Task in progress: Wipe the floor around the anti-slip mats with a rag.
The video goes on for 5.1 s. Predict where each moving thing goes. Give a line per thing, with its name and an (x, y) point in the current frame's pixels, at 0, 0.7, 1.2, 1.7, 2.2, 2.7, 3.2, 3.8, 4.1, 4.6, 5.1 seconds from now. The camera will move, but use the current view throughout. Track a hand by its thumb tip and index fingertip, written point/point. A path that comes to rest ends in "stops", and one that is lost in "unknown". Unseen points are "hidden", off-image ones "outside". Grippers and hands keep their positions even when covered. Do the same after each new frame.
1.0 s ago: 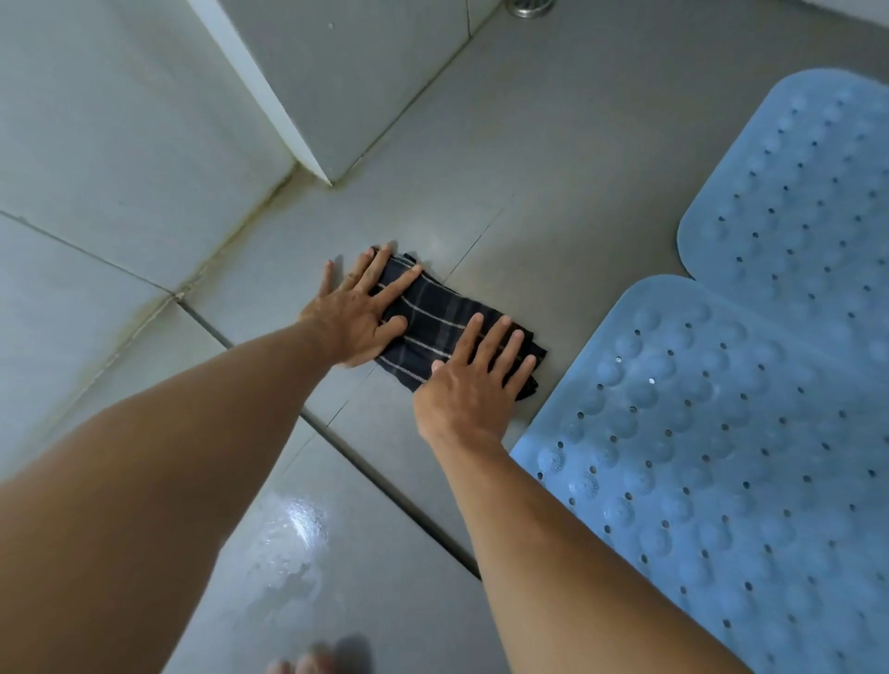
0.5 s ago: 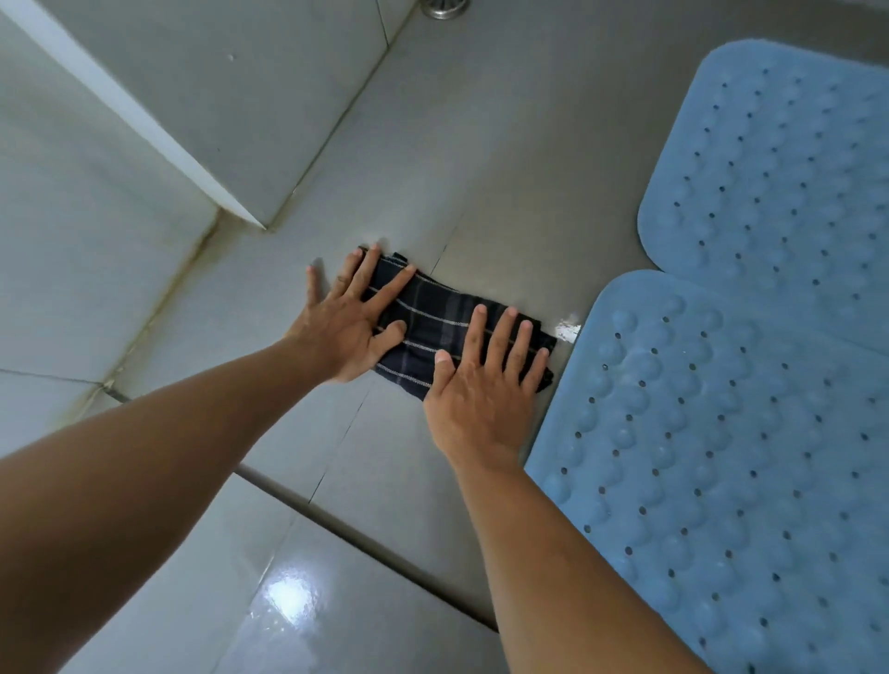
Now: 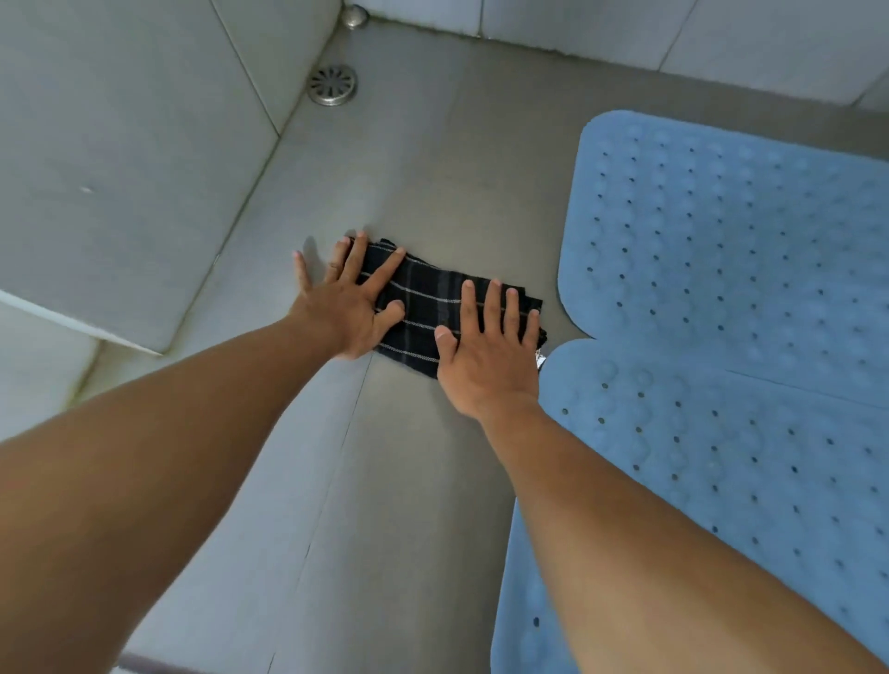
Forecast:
black plaid rag: (433, 308) (452, 246) (485, 168) (483, 151) (492, 112) (505, 88) outside hidden hidden hidden hidden
left hand: (405, 297)/(400, 247) (426, 231)/(424, 183) (454, 162)/(452, 120) (455, 149)/(452, 106) (468, 105)/(467, 66) (472, 69)/(474, 37) outside unknown
right hand: (448, 324)/(473, 280) (463, 261)/(485, 222) (497, 172)/(515, 139) (498, 155)/(517, 124) (507, 112)/(526, 84) (542, 82)/(538, 52) outside unknown

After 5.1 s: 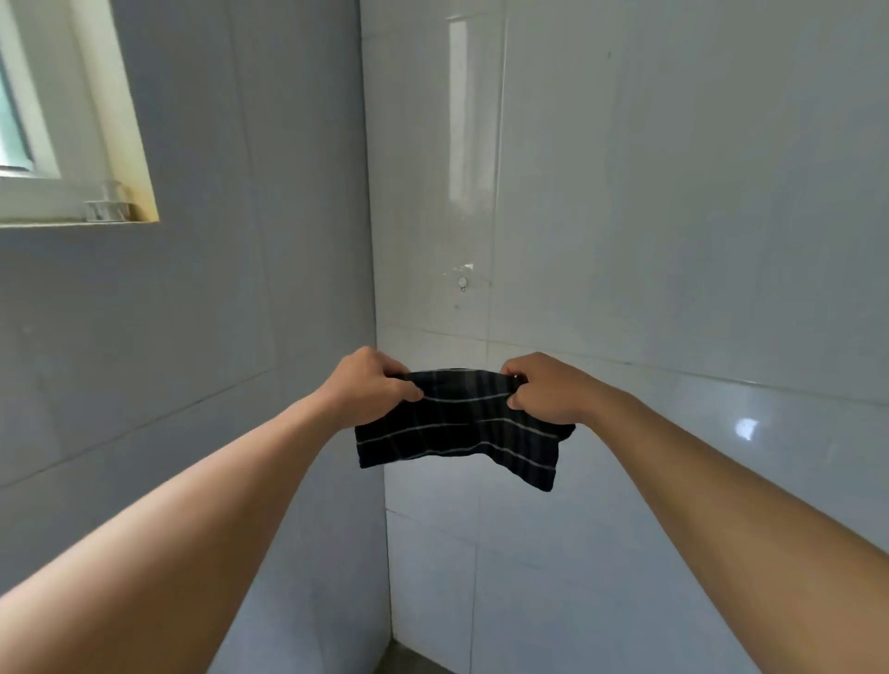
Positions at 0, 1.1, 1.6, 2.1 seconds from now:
black plaid rag: (461, 414) (455, 309) (463, 308) (464, 309)
left hand: (417, 392)/(413, 400) (424, 294)/(439, 294) (437, 312)/(447, 298) (436, 307)/(443, 305)
right hand: (521, 398)/(506, 401) (486, 299)/(479, 287) (484, 305)/(476, 288) (494, 321)/(481, 299)

